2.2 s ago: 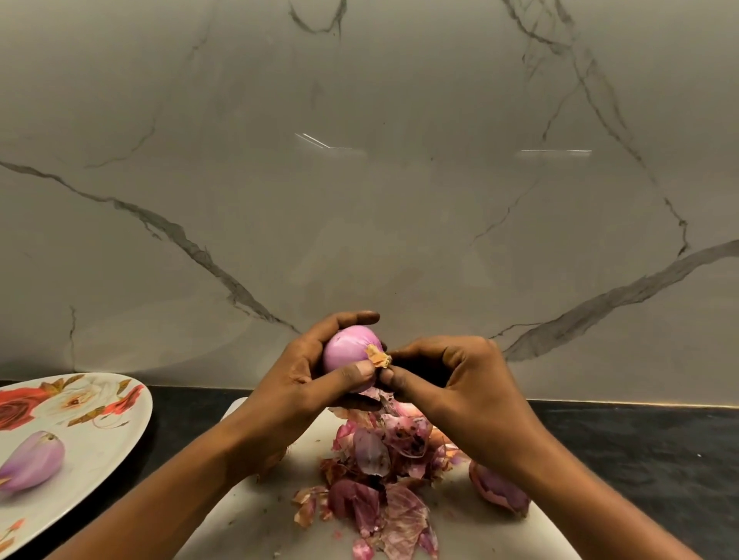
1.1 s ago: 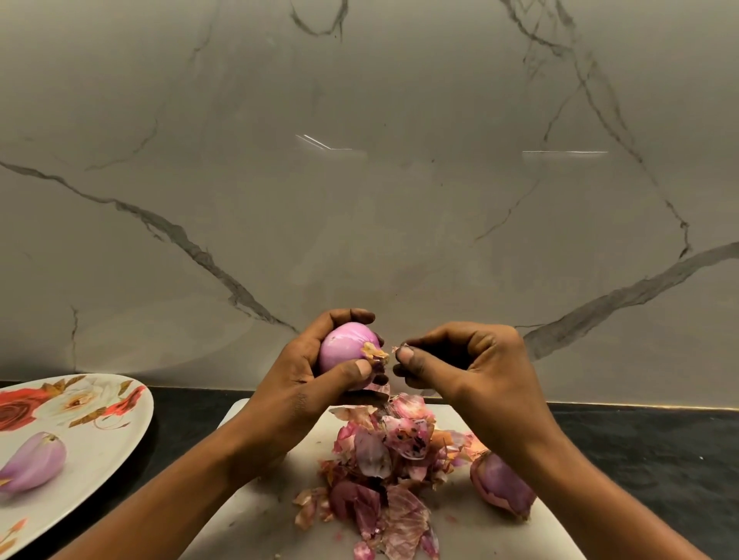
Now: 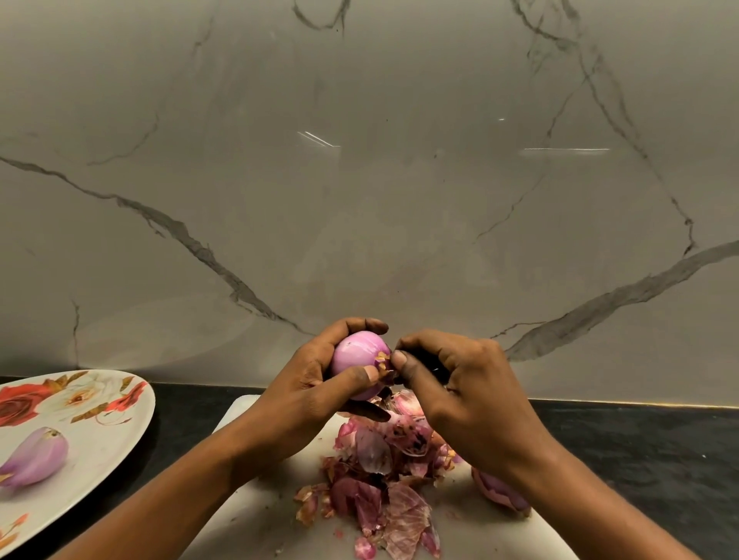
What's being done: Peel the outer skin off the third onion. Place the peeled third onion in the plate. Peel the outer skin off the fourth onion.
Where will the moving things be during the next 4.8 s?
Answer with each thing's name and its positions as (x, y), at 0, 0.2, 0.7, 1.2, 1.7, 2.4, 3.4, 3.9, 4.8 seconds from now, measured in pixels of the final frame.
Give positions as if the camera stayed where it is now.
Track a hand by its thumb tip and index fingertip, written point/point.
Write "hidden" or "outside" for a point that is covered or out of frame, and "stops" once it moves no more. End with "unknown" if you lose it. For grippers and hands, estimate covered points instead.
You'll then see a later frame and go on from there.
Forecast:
large pink-purple onion: (360, 360) (358, 362) (360, 365) (349, 347) (355, 351) (346, 327) (68, 387) (77, 399) (99, 425)
small purple onion: (500, 488) (500, 488) (500, 488) (500, 488) (500, 488) (500, 488) (500, 488) (500, 488) (479, 400)
left hand: (375, 372)/(383, 332) (373, 370)/(383, 332) (370, 365)/(382, 332) (353, 341)/(368, 316) (369, 357)/(376, 321) (345, 324)/(355, 297) (115, 382)/(115, 351) (183, 361)/(194, 351) (475, 441)/(461, 377)
right hand: (400, 357)/(390, 360) (396, 362)/(391, 358) (391, 366)/(380, 347) (395, 356)/(386, 339) (395, 358)/(388, 349) (434, 326)/(428, 319) (381, 393)/(382, 389) (399, 379)/(418, 397) (478, 404)/(462, 383)

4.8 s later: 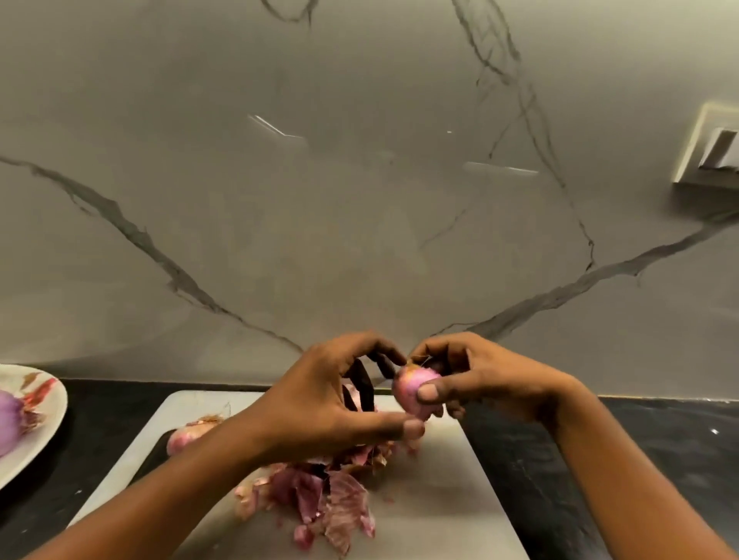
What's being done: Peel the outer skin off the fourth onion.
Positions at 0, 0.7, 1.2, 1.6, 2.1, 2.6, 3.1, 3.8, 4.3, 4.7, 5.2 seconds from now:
small purple onion: (418, 391) (387, 369) (379, 352) (362, 345) (359, 343) (384, 359) (391, 360) (386, 364) (365, 335) (374, 353) (376, 357)
left hand: (414, 427)/(404, 371) (389, 396)/(391, 348) (376, 353)/(393, 327) (363, 333)/(377, 332) (364, 343)/(366, 328) (396, 390)/(383, 329) (394, 393)/(391, 332) (388, 391)/(392, 343) (370, 369)/(368, 310) (375, 392)/(376, 329) (382, 386)/(378, 335)
right hand: (418, 394)/(403, 376) (406, 377)/(390, 362) (394, 370)/(385, 358) (407, 366)/(397, 357) (390, 401)/(383, 380) (390, 378)/(382, 338) (406, 356)/(394, 335) (414, 346)/(402, 344) (390, 377)/(386, 367) (392, 365)/(393, 339) (399, 351)/(392, 352)

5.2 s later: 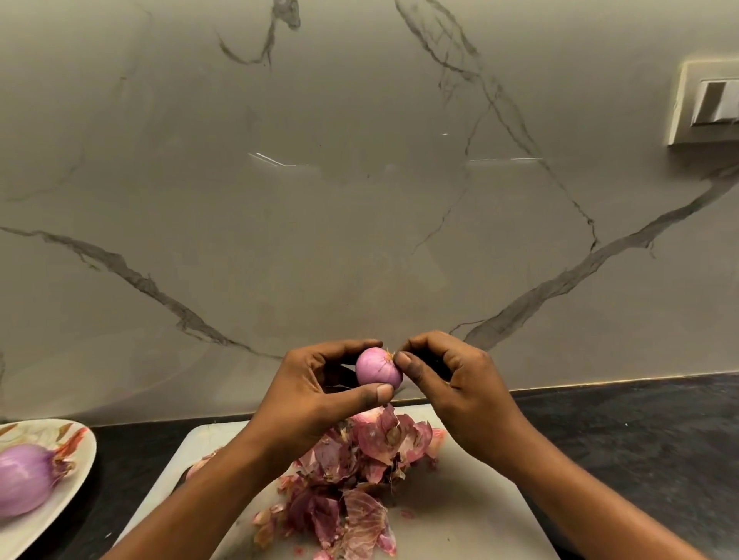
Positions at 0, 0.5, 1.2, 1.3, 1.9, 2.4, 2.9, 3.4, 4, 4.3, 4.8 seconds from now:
small purple onion: (379, 369) (372, 363) (379, 378) (377, 375) (380, 374) (368, 364) (368, 369) (382, 361) (380, 360) (380, 362) (379, 350)
left hand: (386, 398)/(379, 347) (376, 387)/(376, 340) (382, 411)/(383, 353) (381, 407)/(381, 350) (381, 379)/(391, 353) (356, 346)/(376, 355) (365, 344)/(361, 362) (370, 353)/(389, 343) (374, 355)/(381, 339) (379, 372)/(374, 334) (380, 391)/(371, 328)
right hand: (401, 361)/(396, 362) (406, 362)/(398, 347) (406, 373)/(398, 370) (404, 372)/(396, 367) (402, 368)/(398, 368) (410, 359)/(403, 373) (380, 394)/(376, 350) (408, 346)/(383, 344) (406, 357)/(393, 339) (410, 359)/(402, 345) (415, 356)/(407, 349)

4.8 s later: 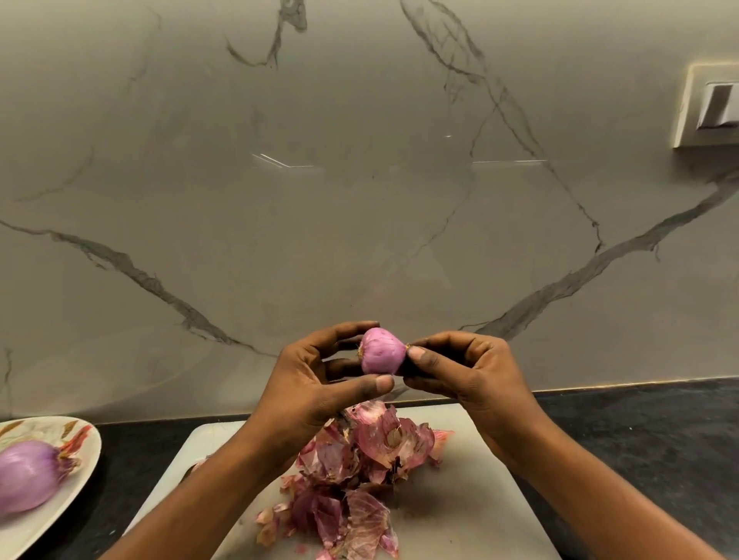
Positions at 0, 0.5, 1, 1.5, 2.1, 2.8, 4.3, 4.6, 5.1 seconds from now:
small purple onion: (382, 351) (374, 348) (376, 354) (363, 344) (375, 355) (374, 352) (381, 361) (375, 364) (376, 356)
left hand: (384, 392)/(374, 329) (374, 363)/(374, 332) (371, 352)/(383, 344) (349, 335)/(378, 351) (370, 357)/(372, 348) (363, 343)/(387, 346) (366, 354)/(390, 341) (353, 341)/(389, 352) (363, 347)/(381, 332)
right hand: (419, 357)/(410, 350) (405, 370)/(398, 351) (405, 376)/(391, 372) (407, 372)/(410, 369) (404, 368)/(398, 360) (419, 343)/(413, 359) (410, 357)/(399, 357) (405, 361)/(392, 364) (400, 376)/(405, 358)

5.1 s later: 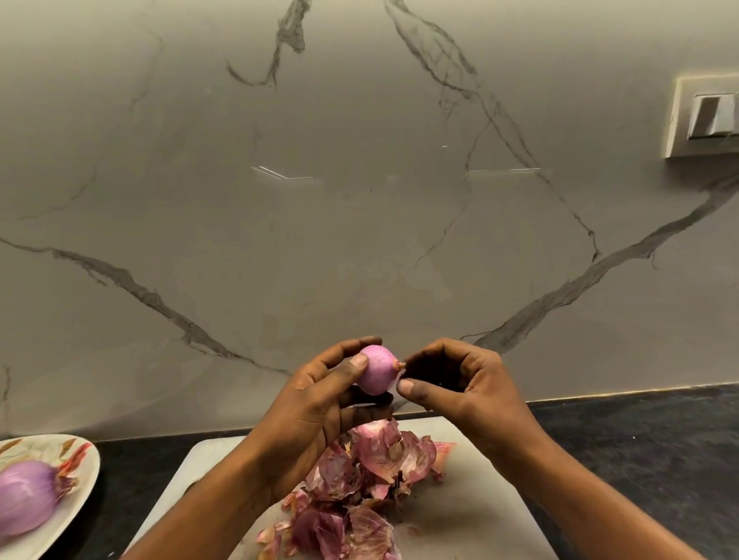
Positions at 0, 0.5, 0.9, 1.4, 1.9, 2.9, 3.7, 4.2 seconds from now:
small purple onion: (376, 368) (376, 372) (376, 384) (374, 368) (379, 373) (377, 385) (376, 372) (380, 387)
left hand: (364, 360)/(381, 344) (361, 354)/(389, 353) (360, 351)/(388, 377) (363, 360)/(380, 343) (364, 360)/(385, 347) (365, 350)/(395, 373) (372, 403)/(375, 342) (373, 429)/(385, 361)
right hand: (401, 389)/(406, 370) (407, 374)/(400, 363) (418, 358)/(413, 366) (408, 383)/(400, 360) (412, 373)/(405, 362) (404, 383)/(405, 389) (406, 380)/(402, 377) (410, 387)/(404, 387)

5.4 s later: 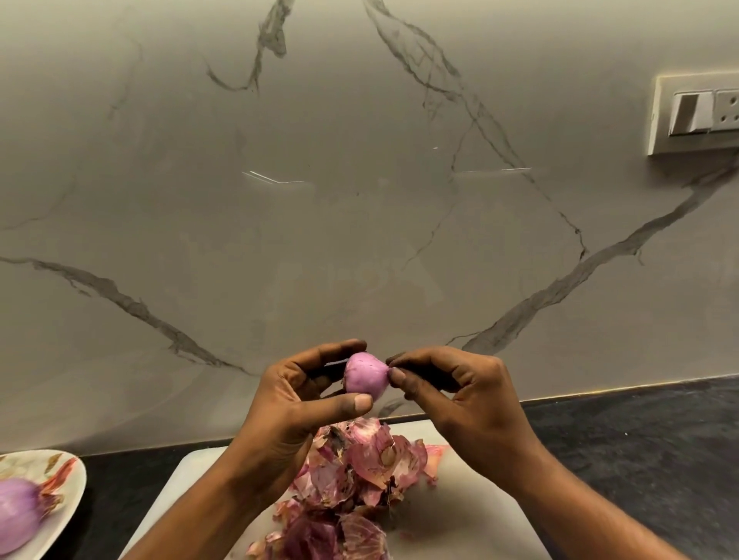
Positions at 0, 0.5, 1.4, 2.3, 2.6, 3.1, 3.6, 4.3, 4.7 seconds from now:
small purple onion: (366, 376) (352, 360) (364, 370) (364, 373) (363, 369) (366, 375) (365, 374) (341, 352) (366, 369)
left hand: (369, 416)/(363, 352) (353, 370)/(357, 340) (364, 412)/(353, 345) (372, 416)/(348, 328) (370, 413)/(353, 327) (364, 415)/(361, 338) (366, 411)/(364, 345) (322, 350)/(350, 341) (354, 375)/(360, 345)
right hand: (398, 376)/(393, 360) (402, 369)/(396, 351) (398, 388)/(389, 369) (393, 393)/(390, 382) (395, 389)/(394, 378) (398, 372)/(385, 373) (398, 383)/(389, 377) (402, 374)/(394, 382) (397, 374)/(391, 379)

